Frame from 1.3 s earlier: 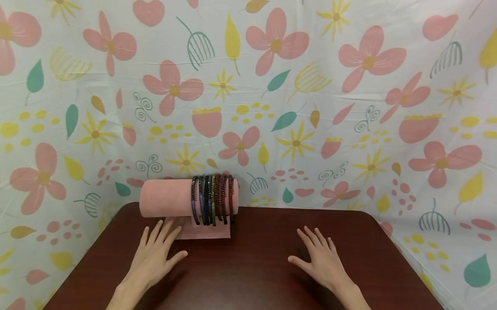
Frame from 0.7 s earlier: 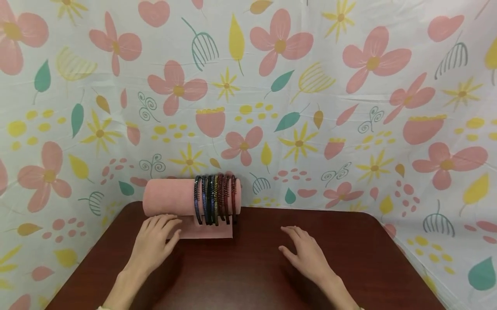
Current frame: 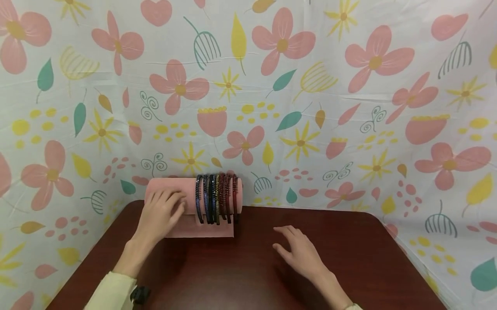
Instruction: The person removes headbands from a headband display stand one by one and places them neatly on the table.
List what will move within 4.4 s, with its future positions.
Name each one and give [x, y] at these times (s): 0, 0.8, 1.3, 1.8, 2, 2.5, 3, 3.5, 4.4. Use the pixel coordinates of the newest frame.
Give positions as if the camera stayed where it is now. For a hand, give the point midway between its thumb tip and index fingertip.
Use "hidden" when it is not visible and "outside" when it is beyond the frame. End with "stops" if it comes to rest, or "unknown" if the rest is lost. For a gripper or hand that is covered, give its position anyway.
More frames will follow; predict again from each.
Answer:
left hand: [192, 200] [195, 185] stops
right hand: [281, 238] [276, 236] [270, 233] [262, 224] [259, 221] [252, 213] [244, 203] [239, 196] [237, 198]

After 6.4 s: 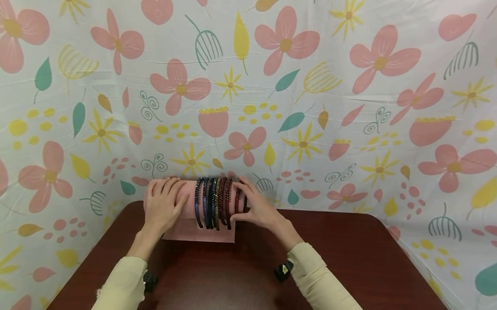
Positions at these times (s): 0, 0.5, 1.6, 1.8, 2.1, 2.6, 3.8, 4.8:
red beaded headband: [238, 199] [239, 200] [249, 214] [249, 216] [248, 221] [245, 224] [250, 229] [256, 234]
right hand: [240, 200] [241, 200] [253, 212] [253, 214] [253, 218] [250, 222] [250, 235] [253, 218]

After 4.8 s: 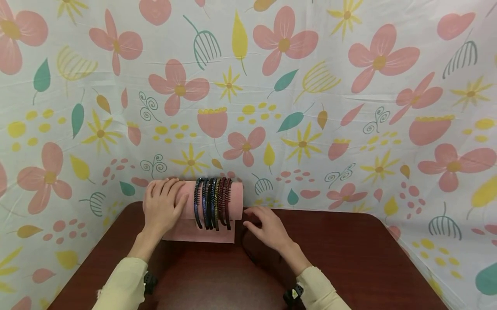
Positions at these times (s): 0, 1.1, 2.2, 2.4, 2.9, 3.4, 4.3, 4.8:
pink beaded headband: [228, 201] [228, 201] [226, 200] [226, 200] [227, 200] [232, 200] [247, 199] [254, 200]
right hand: [253, 218] [242, 199] [233, 198] [232, 198] [232, 199] [237, 200] [251, 199] [258, 201]

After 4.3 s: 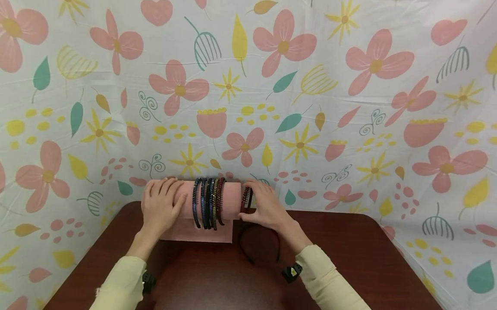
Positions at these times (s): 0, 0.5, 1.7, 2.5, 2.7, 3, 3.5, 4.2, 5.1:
pink beaded headband: [245, 199] [252, 200] [267, 208] [279, 217] [281, 220] [284, 224] [286, 227] [290, 232] [299, 237]
right hand: [249, 199] [257, 200] [270, 208] [282, 217] [285, 220] [289, 223] [291, 229] [290, 233] [284, 222]

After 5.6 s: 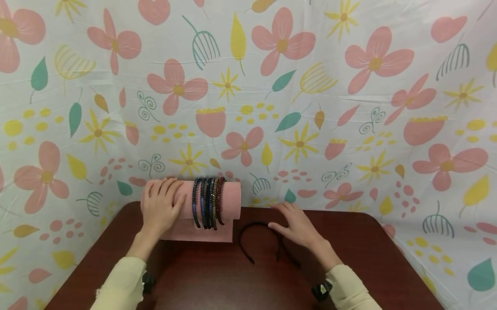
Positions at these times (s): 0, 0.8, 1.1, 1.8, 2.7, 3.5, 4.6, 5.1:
dark red beaded headband: [219, 199] [219, 199] [219, 199] [219, 199] [219, 199] [222, 200] [242, 200] [253, 200]
right hand: [277, 216] [258, 208] [250, 205] [234, 200] [223, 198] [227, 199] [244, 199] [255, 200]

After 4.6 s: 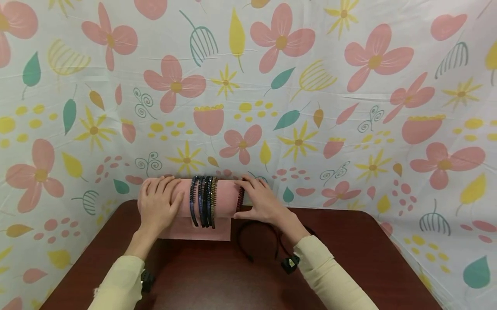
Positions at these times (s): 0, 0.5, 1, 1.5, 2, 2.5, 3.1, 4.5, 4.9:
dark red beaded headband: [240, 199] [252, 199] [264, 198] [276, 201] [287, 204] [302, 210] [316, 216] [326, 227] [328, 230]
right hand: [242, 198] [254, 199] [265, 200] [277, 201] [289, 206] [304, 211] [317, 216] [330, 225] [331, 226]

